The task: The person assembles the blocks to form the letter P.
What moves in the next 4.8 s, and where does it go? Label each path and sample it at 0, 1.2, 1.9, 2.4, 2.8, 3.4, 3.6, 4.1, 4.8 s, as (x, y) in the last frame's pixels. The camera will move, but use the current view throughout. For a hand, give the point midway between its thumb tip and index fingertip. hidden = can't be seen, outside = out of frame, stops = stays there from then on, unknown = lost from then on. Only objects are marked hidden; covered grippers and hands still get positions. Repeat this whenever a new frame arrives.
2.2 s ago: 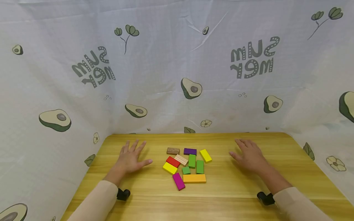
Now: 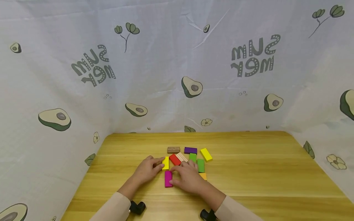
yellow rectangular block: (165, 163) (166, 163) (163, 153) (164, 149) stops
magenta rectangular block: (169, 179) (165, 177) (162, 166) (163, 161) (163, 159) stops
long orange block: (201, 176) (201, 176) (194, 177) (183, 187) (174, 185) (163, 175) stops
left hand: (171, 163) (173, 169) (169, 159) (170, 154) stops
right hand: (176, 179) (173, 176) (206, 175) (190, 189) (180, 188) (170, 177) stops

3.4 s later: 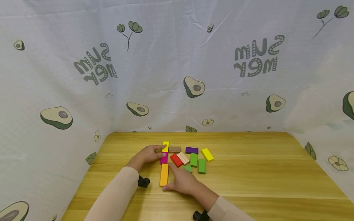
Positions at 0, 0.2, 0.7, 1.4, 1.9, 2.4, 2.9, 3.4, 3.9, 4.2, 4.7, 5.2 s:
red rectangular block: (176, 160) (176, 160) (176, 160) (176, 160) (176, 160) (176, 160) (176, 160) (176, 160) (176, 159) (172, 163) (170, 168) (166, 188)
right hand: (171, 177) (171, 177) (170, 177) (169, 178) (170, 172) (170, 173) (169, 174) (170, 172) (176, 167) (182, 172) (178, 171) (173, 193)

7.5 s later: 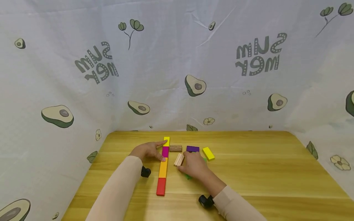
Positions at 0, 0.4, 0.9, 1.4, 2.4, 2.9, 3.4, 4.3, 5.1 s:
light striped wooden block: (179, 160) (169, 176) (157, 209) (159, 207) stops
right hand: (187, 164) (177, 181) (164, 214) (165, 211) (160, 210) (159, 203) (161, 202) (162, 203) (168, 169)

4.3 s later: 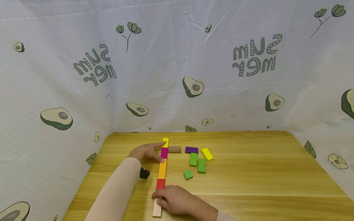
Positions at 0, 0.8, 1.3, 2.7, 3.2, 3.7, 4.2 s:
brown wooden block: (175, 150) (175, 150) (174, 149) (176, 138) stops
right hand: (161, 204) (167, 170) (182, 148) (186, 139) (185, 137) (185, 137) (189, 140)

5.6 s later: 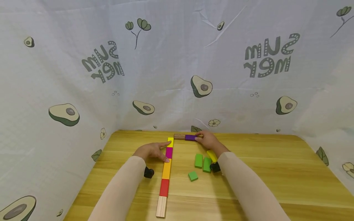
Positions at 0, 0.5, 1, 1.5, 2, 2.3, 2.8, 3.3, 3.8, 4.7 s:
yellow rectangular block: (212, 156) (212, 156) (212, 156) (212, 156) (212, 156) (212, 156) (212, 156) (213, 155) (202, 144) (200, 144)
right hand: (202, 138) (202, 137) (202, 136) (202, 136) (202, 136) (202, 136) (208, 142) (220, 155) (209, 145) (207, 144)

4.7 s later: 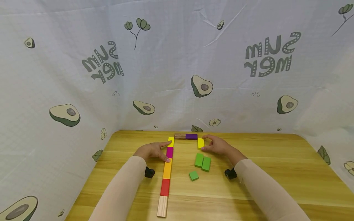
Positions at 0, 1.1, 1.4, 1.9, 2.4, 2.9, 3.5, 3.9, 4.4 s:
small green square block: (194, 176) (191, 179) (188, 175) (176, 156) stops
green rectangular block: (199, 160) (199, 160) hidden hidden hidden (199, 161) (197, 166) (187, 160) (186, 159)
green rectangular block: (206, 164) (206, 164) (206, 164) (206, 164) (206, 164) (206, 164) (210, 177) stops
right hand: (208, 144) (199, 182) (194, 178) (182, 160) (182, 160) (205, 158) (208, 168) (198, 162) (195, 161)

